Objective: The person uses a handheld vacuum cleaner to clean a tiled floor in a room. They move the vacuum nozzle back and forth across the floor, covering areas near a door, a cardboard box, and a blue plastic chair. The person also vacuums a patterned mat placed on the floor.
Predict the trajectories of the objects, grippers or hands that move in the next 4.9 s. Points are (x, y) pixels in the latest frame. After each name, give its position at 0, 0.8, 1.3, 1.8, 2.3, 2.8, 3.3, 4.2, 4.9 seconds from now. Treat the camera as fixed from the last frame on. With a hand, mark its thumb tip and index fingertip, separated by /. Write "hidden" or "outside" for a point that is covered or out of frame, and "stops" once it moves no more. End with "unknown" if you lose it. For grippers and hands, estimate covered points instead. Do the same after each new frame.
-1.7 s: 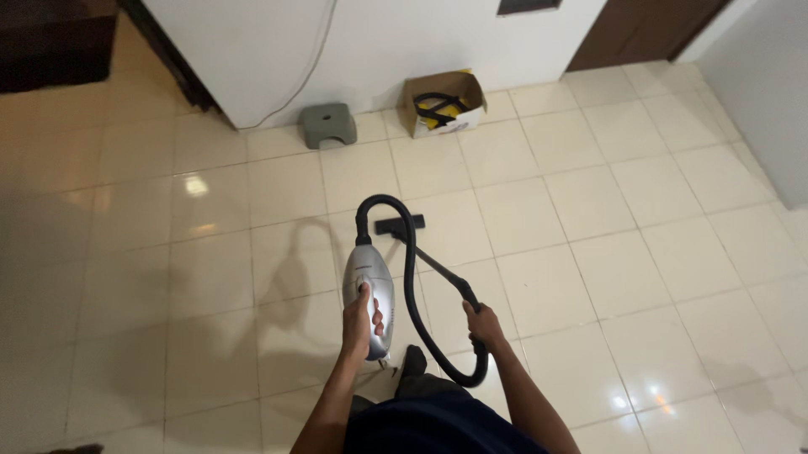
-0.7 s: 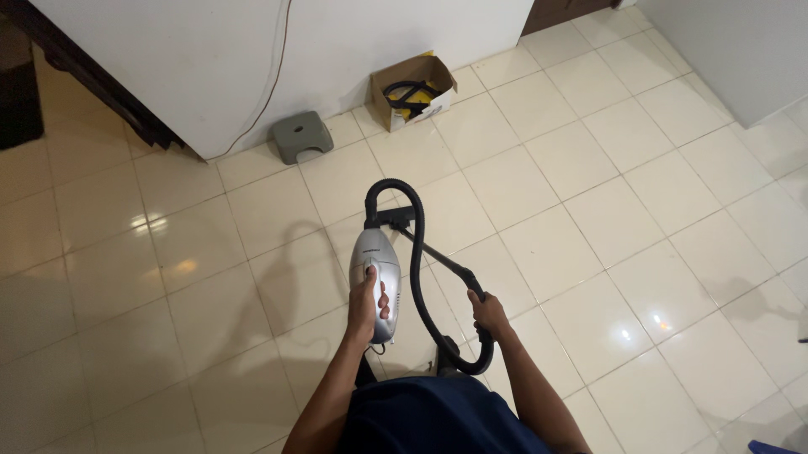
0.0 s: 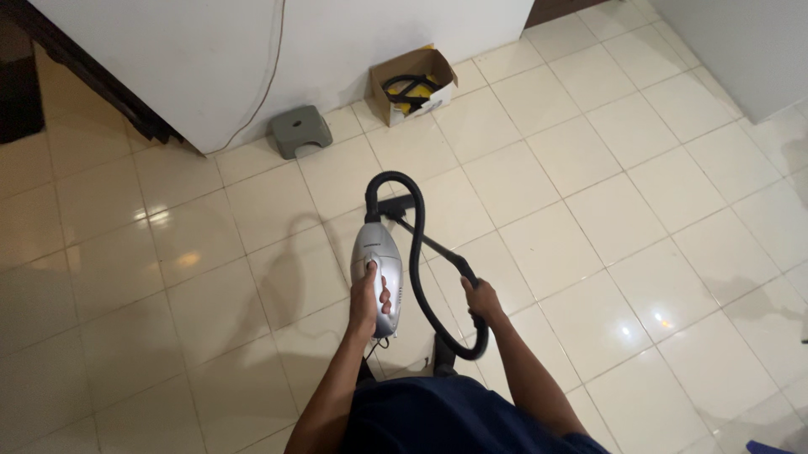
silver handheld vacuum cleaner with black hose and nozzle: (377, 267) (369, 261) (355, 249) (363, 228) (390, 193) (390, 157) (371, 107) (345, 48) (338, 12)
left hand: (371, 261)/(382, 283) (360, 257)/(372, 278) (346, 244)/(358, 266) (353, 219)/(370, 239) (383, 181)/(399, 199) (385, 142)/(400, 159) (366, 87)/(380, 106) (336, 17)/(353, 37) outside
right hand: (462, 276)/(468, 292) (453, 272)/(459, 287) (463, 276)/(470, 292) (456, 229)/(464, 241) (475, 195)/(483, 206) (468, 158)/(476, 171) (448, 115)/(457, 128) (420, 55)/(429, 71) (408, 18)/(417, 34)

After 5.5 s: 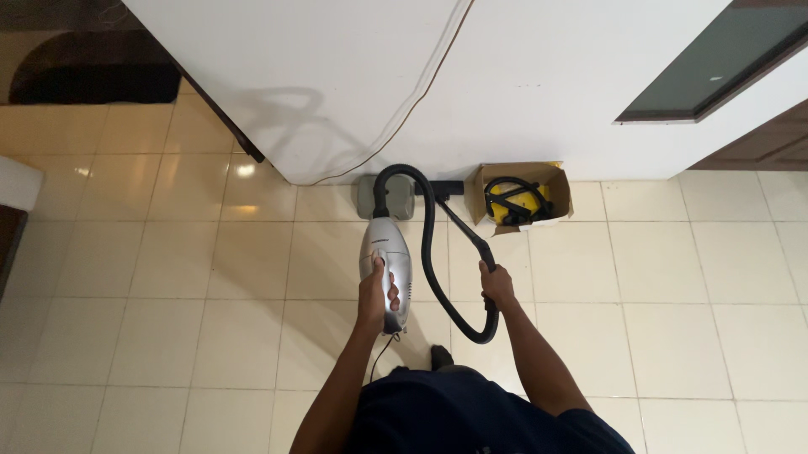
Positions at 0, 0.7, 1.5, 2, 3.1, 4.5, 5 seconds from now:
silver handheld vacuum cleaner with black hose and nozzle: (386, 261) (387, 257) (386, 320) (412, 393) (460, 410) (641, 302) (624, 300)
left hand: (377, 258)/(392, 280) (376, 253)/(392, 276) (372, 324)/(383, 347) (399, 408)/(408, 429) (465, 429)/(466, 453) (671, 296)/(673, 323) (669, 303)/(662, 327)
right hand: (480, 261)/(484, 276) (484, 257)/(489, 274) (493, 362)/(498, 378) outside outside (737, 315)/(737, 337) (749, 321)/(744, 321)

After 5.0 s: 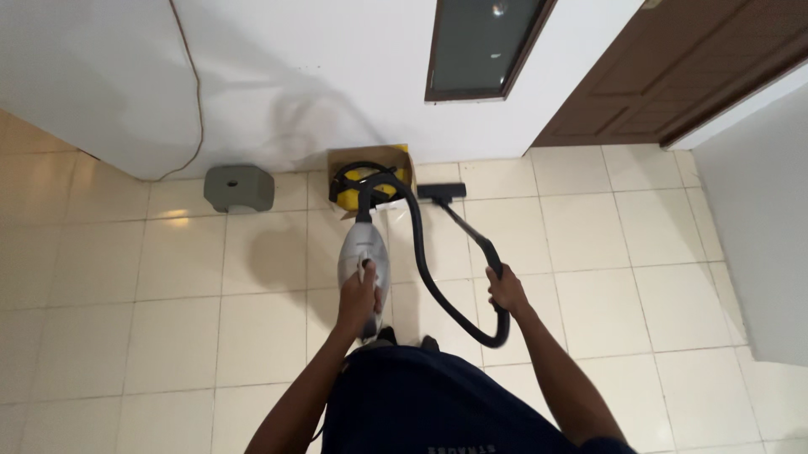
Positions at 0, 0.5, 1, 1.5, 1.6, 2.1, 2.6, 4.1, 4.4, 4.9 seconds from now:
silver handheld vacuum cleaner with black hose and nozzle: (364, 265) (372, 250) (400, 235) (417, 237) (419, 237) (448, 227) (462, 215) (500, 223) (525, 218) (547, 219)
left hand: (372, 263)/(376, 285) (386, 262)/(378, 280) (414, 240)/(405, 260) (437, 237)/(431, 255) (441, 239)/(435, 257) (473, 230)/(468, 247) (490, 211)/(484, 231) (537, 223)/(529, 243) (562, 220)/(554, 237) (592, 219)/(583, 236)
right hand: (487, 268)/(494, 268) (475, 259)/(483, 269) (484, 239)/(496, 250) (505, 243)/(516, 253) (498, 232)/(509, 242) (559, 264)/(568, 274) (552, 226)/(560, 237) (578, 229)/(589, 238) (630, 259)/(639, 267) (619, 231)/(630, 239)

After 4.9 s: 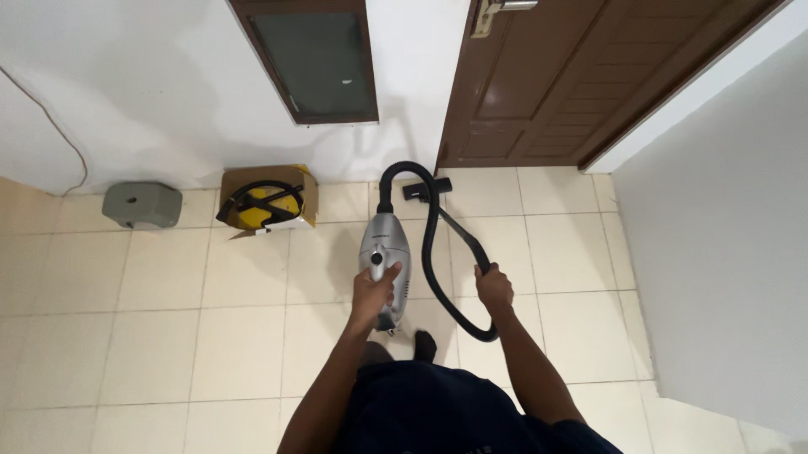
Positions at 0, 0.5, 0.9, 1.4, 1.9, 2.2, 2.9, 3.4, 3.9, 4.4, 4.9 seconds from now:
silver handheld vacuum cleaner with black hose and nozzle: (384, 257) (389, 254) (393, 256) (425, 252) (464, 242) (476, 245) (479, 244) (490, 249) (518, 258) (555, 273) (560, 268)
left hand: (399, 264)/(391, 280) (406, 261)/(396, 276) (408, 265)/(398, 280) (449, 258)/(441, 273) (494, 246)/(484, 262) (511, 252)/(500, 267) (514, 250)/(502, 266) (524, 255)/(514, 272) (556, 264)/(548, 280) (597, 281)/(587, 299) (605, 274)/(596, 291)
right hand: (474, 266)/(490, 274) (506, 271)/(519, 282) (511, 289)/(523, 302) (523, 260)/(533, 271) (580, 282)/(590, 294) (558, 254)/(569, 264) (577, 259)/(586, 271) (622, 286)/(635, 298) (627, 273)/(637, 282) (629, 284)/(627, 302) (655, 290)/(655, 311)

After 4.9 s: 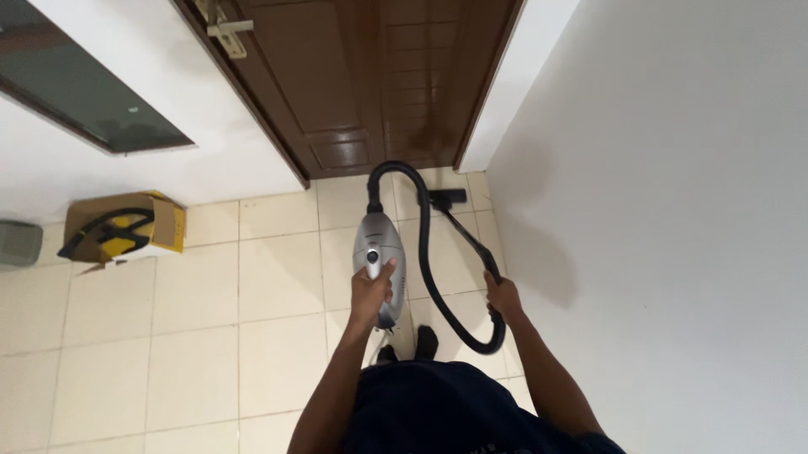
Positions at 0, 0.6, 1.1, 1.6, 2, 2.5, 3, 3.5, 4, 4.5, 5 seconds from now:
silver handheld vacuum cleaner with black hose and nozzle: (379, 256) (396, 263) (401, 282) (406, 294) (399, 287) (375, 296) (301, 323) (253, 342) (211, 360) (208, 349) (194, 371)
left hand: (394, 260)/(388, 277) (411, 272)/(401, 288) (421, 291)/(413, 305) (430, 300)/(420, 318) (422, 287)/(417, 304) (392, 291)/(391, 309) (311, 314)/(315, 335) (252, 335)/(262, 349) (194, 353)/(218, 360) (186, 337)/(209, 337) (165, 358)/(190, 357)
right hand: (485, 272)/(488, 292) (505, 278)/(506, 302) (518, 294)/(519, 318) (496, 279)/(501, 295) (485, 277)/(491, 292) (452, 278)/(465, 290) (396, 269)/(413, 275) (335, 262)/(349, 253) (268, 261)/(285, 256) (253, 247)/(261, 240) (249, 258)/(254, 252)

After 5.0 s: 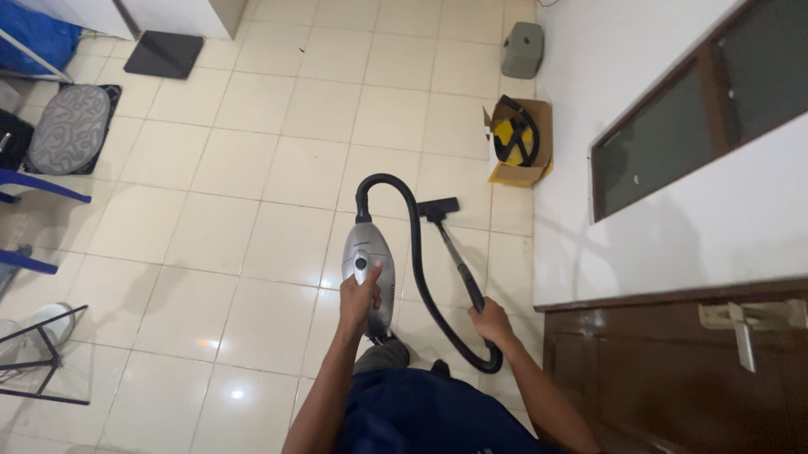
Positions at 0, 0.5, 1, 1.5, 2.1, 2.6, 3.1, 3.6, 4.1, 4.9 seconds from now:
silver handheld vacuum cleaner with black hose and nozzle: (367, 265) (346, 239) (339, 218) (340, 175) (347, 144) (332, 109) (289, 75) (279, 72) (289, 41) (299, 14)
left hand: (379, 263)/(377, 281) (355, 233)/(353, 250) (346, 207)/(345, 226) (346, 158)/(348, 178) (354, 117)/(354, 137) (337, 80)/(335, 99) (288, 44)/(289, 63) (277, 39)/(274, 57) (288, 6)/(287, 26) outside
right hand: (470, 306)/(476, 309) (442, 225)/(457, 224) (442, 215)/(456, 207) (440, 193)/(454, 195) (430, 144)/(439, 146) (411, 126)/(421, 128) (370, 113)/(381, 115) (354, 80)/(366, 81) (362, 55)/(373, 59) (366, 29)/(375, 31)

